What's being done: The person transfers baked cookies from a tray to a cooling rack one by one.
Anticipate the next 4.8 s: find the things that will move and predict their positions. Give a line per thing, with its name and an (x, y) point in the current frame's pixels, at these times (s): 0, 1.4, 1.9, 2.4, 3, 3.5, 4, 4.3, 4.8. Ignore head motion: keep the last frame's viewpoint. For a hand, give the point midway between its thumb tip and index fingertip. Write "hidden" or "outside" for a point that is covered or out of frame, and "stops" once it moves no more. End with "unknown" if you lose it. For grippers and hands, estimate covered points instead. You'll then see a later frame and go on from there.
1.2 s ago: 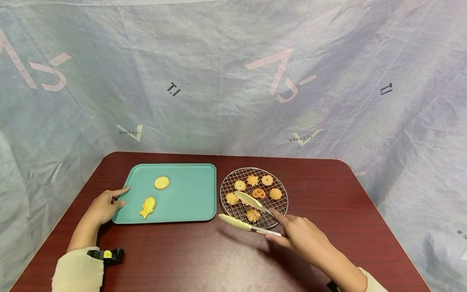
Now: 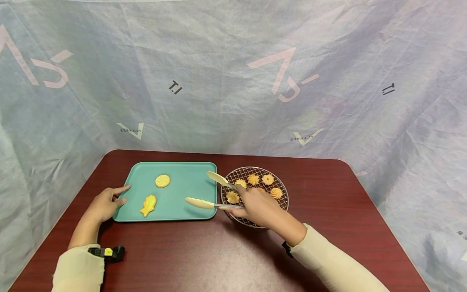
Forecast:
metal tongs with cream tips: (225, 197) (195, 187) (184, 187) (183, 188) (186, 186) (191, 188) (201, 191) (208, 194) (225, 200)
round pale yellow cookie: (163, 181) (163, 181) (163, 181) (162, 180) (165, 179) (170, 180) (178, 182) (184, 184) (201, 189)
right hand: (231, 201) (201, 189) (191, 189) (188, 189) (190, 189) (196, 191) (207, 193) (214, 197) (232, 203)

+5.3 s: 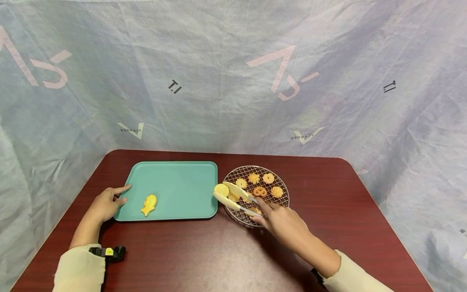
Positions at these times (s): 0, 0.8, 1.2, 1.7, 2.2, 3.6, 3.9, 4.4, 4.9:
metal tongs with cream tips: (250, 206) (288, 219) (297, 225) (297, 226) (298, 225) (264, 215) (253, 213) (231, 210) (209, 207)
round pale yellow cookie: (221, 191) (257, 200) (268, 208) stops
right hand: (256, 208) (294, 225) (305, 233) (306, 233) (307, 232) (269, 216) (258, 214) (236, 212) (213, 209)

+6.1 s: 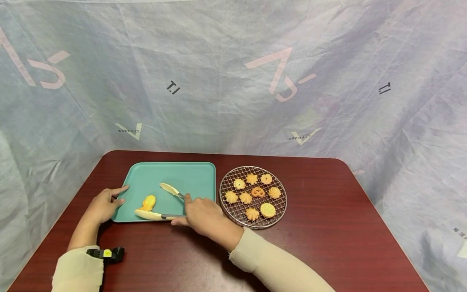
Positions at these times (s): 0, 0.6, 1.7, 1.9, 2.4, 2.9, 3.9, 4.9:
metal tongs with cream tips: (175, 208) (171, 209) (176, 206) (178, 206) (190, 202) (206, 198) (241, 188) (251, 187)
yellow fish-shaped cookie: (148, 204) (151, 203) (156, 199) (159, 198) (170, 194) (186, 188) (220, 177) (232, 178)
right hand: (179, 208) (176, 211) (181, 208) (183, 207) (195, 204) (211, 201) (244, 191) (254, 190)

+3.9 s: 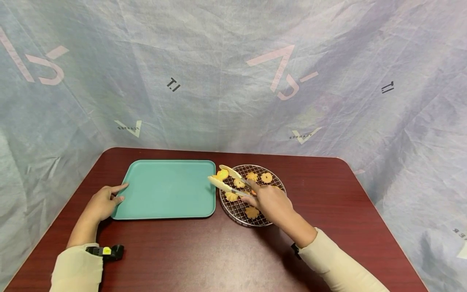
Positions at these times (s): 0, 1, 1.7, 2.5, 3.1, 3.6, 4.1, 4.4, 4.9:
metal tongs with cream tips: (241, 187) (252, 186) (254, 185) (252, 185) (258, 184) (262, 187) (265, 189) (266, 189) (273, 187)
yellow fish-shaped cookie: (220, 176) (232, 177) (234, 177) (230, 179) stops
right hand: (244, 190) (255, 189) (257, 187) (255, 187) (261, 185) (266, 189) (269, 192) (271, 192) (279, 189)

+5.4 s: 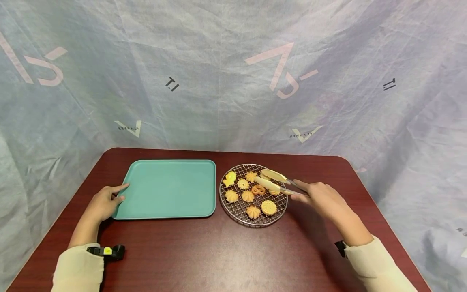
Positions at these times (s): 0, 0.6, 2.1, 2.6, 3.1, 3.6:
metal tongs with cream tips: (287, 187) (303, 188) (320, 193) stops
right hand: (292, 189) (308, 191) (325, 203) (324, 204) (327, 199) (323, 197)

